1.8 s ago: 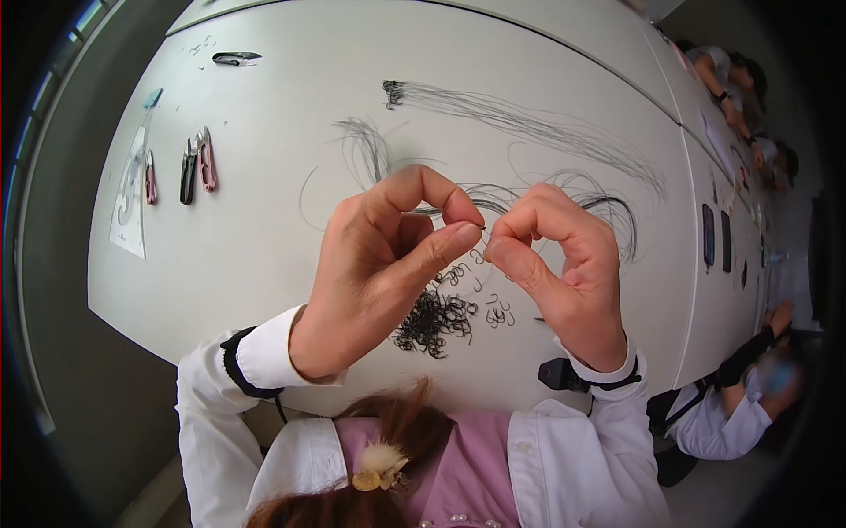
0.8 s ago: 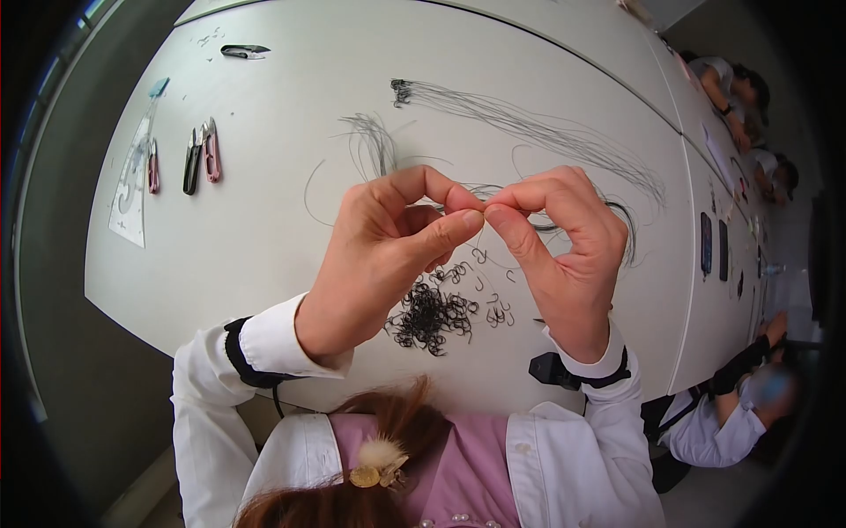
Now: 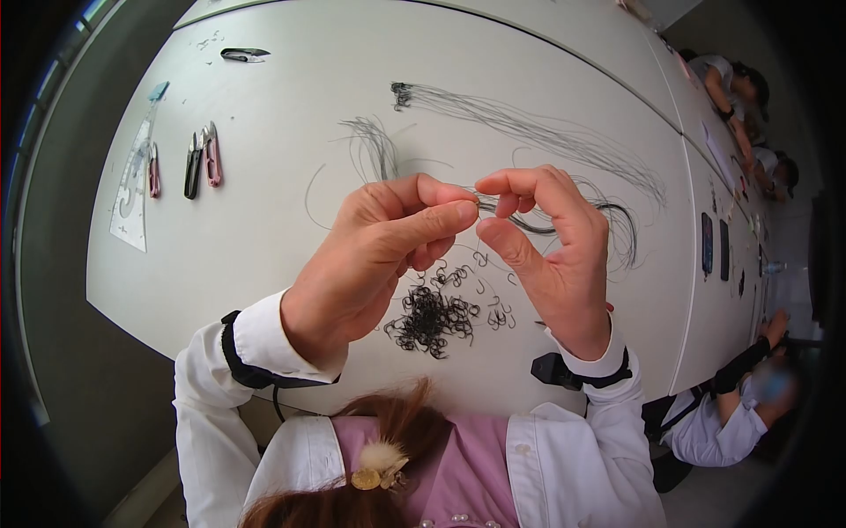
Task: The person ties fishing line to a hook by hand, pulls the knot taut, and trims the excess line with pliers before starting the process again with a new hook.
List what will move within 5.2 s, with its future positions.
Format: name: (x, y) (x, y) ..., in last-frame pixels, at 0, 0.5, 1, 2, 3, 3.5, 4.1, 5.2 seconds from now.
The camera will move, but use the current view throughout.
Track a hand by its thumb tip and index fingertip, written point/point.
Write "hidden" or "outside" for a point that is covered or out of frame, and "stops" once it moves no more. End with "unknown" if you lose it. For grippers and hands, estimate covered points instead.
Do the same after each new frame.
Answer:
red-handled pliers: (542, 323) (542, 323) (542, 323) (542, 323) (542, 323) (542, 323) hidden (629, 329)
black fishing hook with line: (477, 202) (446, 165) (428, 143) (500, 227) (497, 231) (494, 230) (508, 276) (507, 284)
left hand: (466, 208)/(466, 213) (434, 169)/(436, 173) (413, 138)/(415, 146) (478, 243)/(477, 231) (477, 244)/(466, 237) (468, 234)/(476, 222) (473, 268)/(491, 267) (482, 281)/(494, 282)
right hand: (481, 219)/(499, 210) (423, 312)/(424, 301) (354, 454)/(347, 444) (512, 238)/(521, 228) (499, 240)/(509, 228) (502, 236)/(511, 227) (531, 283)/(542, 276) (605, 341)/(625, 313)

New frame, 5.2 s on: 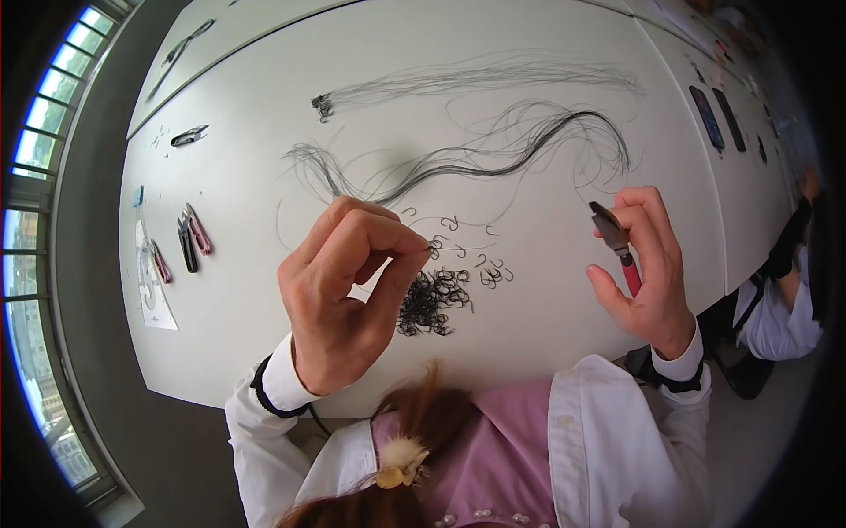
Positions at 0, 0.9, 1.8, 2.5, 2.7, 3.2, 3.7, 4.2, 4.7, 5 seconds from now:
red-handled pliers: (619, 244) (523, 246) (730, 205) (728, 211) (627, 244) (577, 250) (574, 248) (554, 282) stops
black fishing hook with line: (431, 247) (427, 246) (437, 215) (400, 219) (390, 228) (392, 233) (388, 198) (337, 117) (325, 109) hidden
left hand: (408, 252)/(409, 250) (400, 252)/(395, 248) (376, 238)/(362, 239) (378, 240)/(371, 233) (384, 237)/(362, 212) (391, 248)/(360, 199) (380, 214)/(376, 204) (335, 127)/(332, 125) (322, 110)/(311, 112) (286, 115)/(288, 101)
right hand: (603, 266)/(607, 227) (546, 241)/(537, 216) (731, 219)/(734, 200) (721, 224)/(727, 203) (629, 261)/(636, 226) (574, 285)/(584, 232) (576, 282)/(579, 223) (498, 84)/(511, 124) (574, 61)/(571, 50) (502, 205)/(486, 191)

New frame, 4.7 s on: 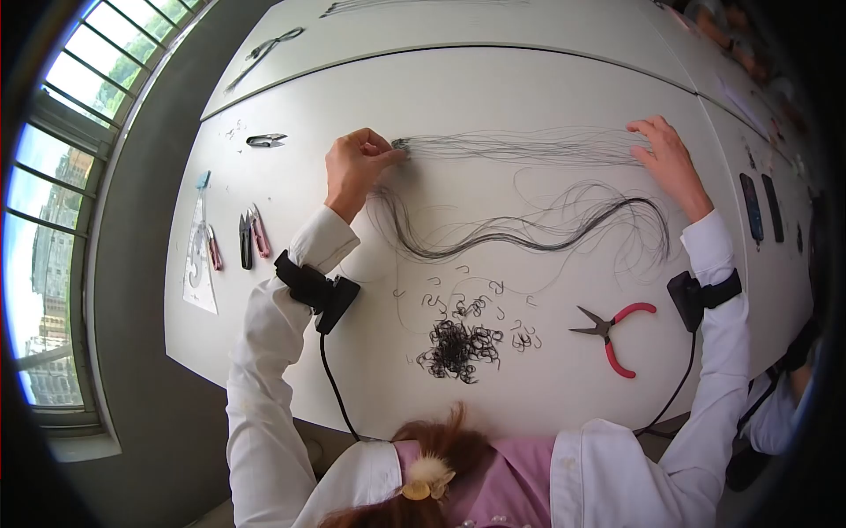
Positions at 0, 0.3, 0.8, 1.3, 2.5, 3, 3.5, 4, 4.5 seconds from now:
small black fishing hook: hidden hidden hidden hidden hidden hidden hidden (505, 326) (490, 304)
strand of fishing line: hidden hidden hidden hidden (493, 280) (480, 276) (521, 240) (515, 267) (503, 278)
left hand: (400, 154)/(389, 153) (367, 153)/(371, 140) (403, 256)/(412, 252) (401, 258)/(405, 257) (436, 279)/(429, 287) (482, 295)/(471, 288) (468, 318)/(467, 308) (481, 351)/(487, 339) (491, 298)/(485, 300)
right hand: (635, 146)/(634, 134) (544, 280)/(534, 266) (553, 280)/(556, 288) (481, 331)/(483, 328) (512, 258)/(518, 255) (473, 328)/(460, 269) (526, 239)/(534, 247) (518, 264)/(525, 268) (513, 275)/(516, 278)

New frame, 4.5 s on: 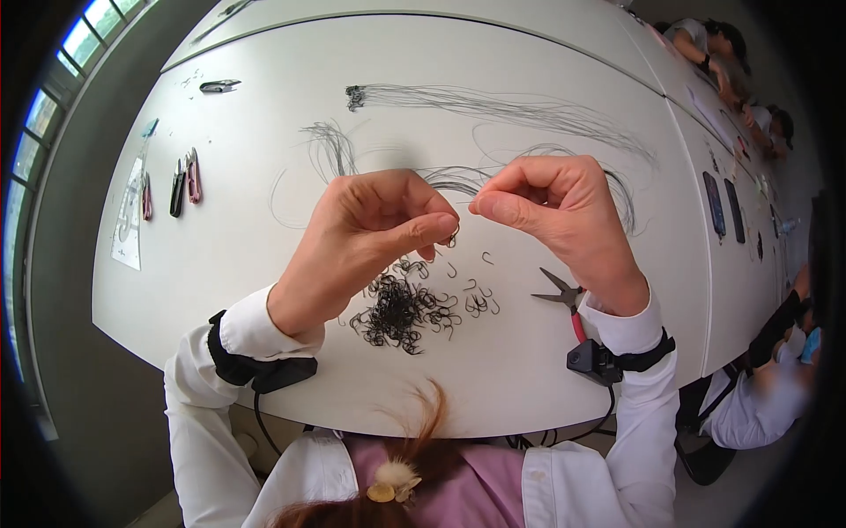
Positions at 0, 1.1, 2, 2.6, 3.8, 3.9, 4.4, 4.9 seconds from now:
small black fishing hook: (455, 231) (451, 255) (453, 168) (481, 209) (478, 208) (484, 204) (477, 213) (462, 180)
strand of fishing line: (469, 206) (456, 235) (467, 168) (482, 199) (483, 206) (487, 203) (485, 210) (478, 189)
small black fishing hook: (451, 243) hidden (445, 400) stops
left hand: (457, 221)/(447, 228) (445, 262)/(435, 255) (452, 177)/(451, 181) (467, 215)/(461, 216) (467, 199)/(470, 212) (471, 204)/(474, 218) (462, 209)/(459, 218) (447, 183)/(443, 191)
right hand: (483, 201)/(485, 208) (474, 242)/(488, 246) (482, 194)/(467, 191) (495, 187)/(483, 186) (491, 211)/(504, 202) (492, 210)/(506, 200) (506, 208)/(514, 200) (488, 220)/(465, 184)

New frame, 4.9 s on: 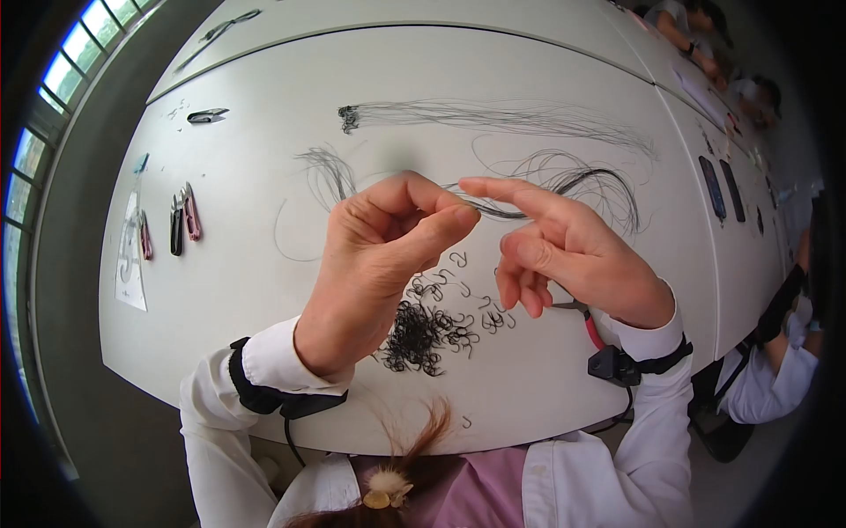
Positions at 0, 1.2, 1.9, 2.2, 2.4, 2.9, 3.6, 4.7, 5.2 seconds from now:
small black fishing hook: (477, 211) (485, 242) (500, 267) (505, 262) (520, 285) (510, 279) (500, 262) stops
strand of fishing line: (492, 216) (521, 237) (525, 264) (527, 265) (536, 286) (533, 280) (528, 263) (508, 273) (513, 292)
left hand: (462, 216)/(458, 224) (475, 253)/(460, 261) (477, 278)/(466, 281) (471, 269)/(470, 269) (499, 293)/(493, 291) (486, 289)/(478, 291) (471, 273)/(468, 270) (467, 272)/(475, 269) (478, 273)/(483, 267)
right hand: (504, 246)/(475, 209) (587, 179)/(576, 161) (532, 233)/(510, 202) (537, 223)/(511, 192) (535, 237)/(505, 197) (569, 237)/(541, 200) (544, 245)/(535, 227) (533, 267)/(516, 249) (509, 264)/(509, 264)

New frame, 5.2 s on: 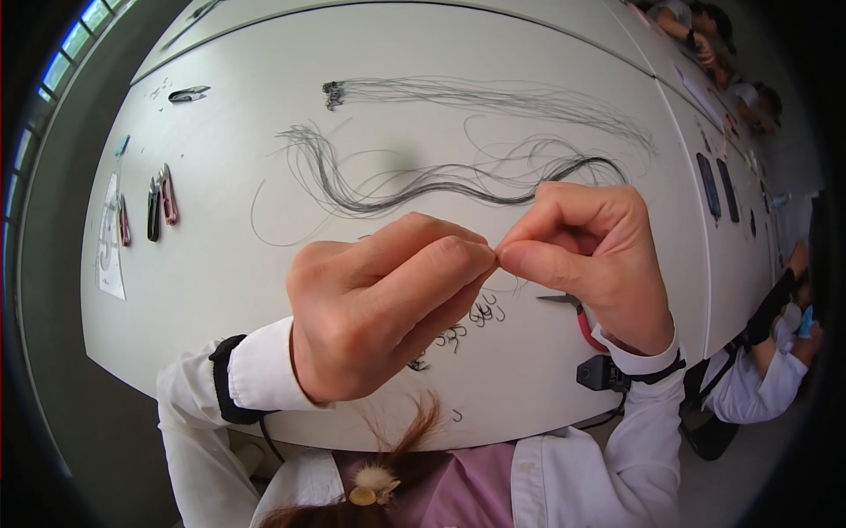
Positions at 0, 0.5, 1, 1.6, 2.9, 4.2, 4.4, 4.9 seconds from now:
small black fishing hook: (496, 256) (500, 255) (494, 255) (490, 253) (493, 260) (496, 272) (507, 288) (506, 289)
strand of fishing line: (506, 288) (511, 286) (512, 286) (514, 287) (511, 284) (516, 273) (518, 261) (532, 312)
left hand: (467, 266)/(474, 259) (466, 270)/(468, 254) (458, 261)/(467, 253) (458, 263)/(458, 257) (459, 266)/(465, 264) (449, 287)/(461, 281) (459, 294)/(471, 297) (460, 294)/(476, 292)
right hand: (503, 257)/(503, 257) (507, 251)/(507, 256) (510, 257)/(511, 256) (518, 250)/(511, 252) (515, 255)/(516, 255) (545, 283)/(554, 265) (539, 250)/(553, 226) (486, 291)/(490, 277)

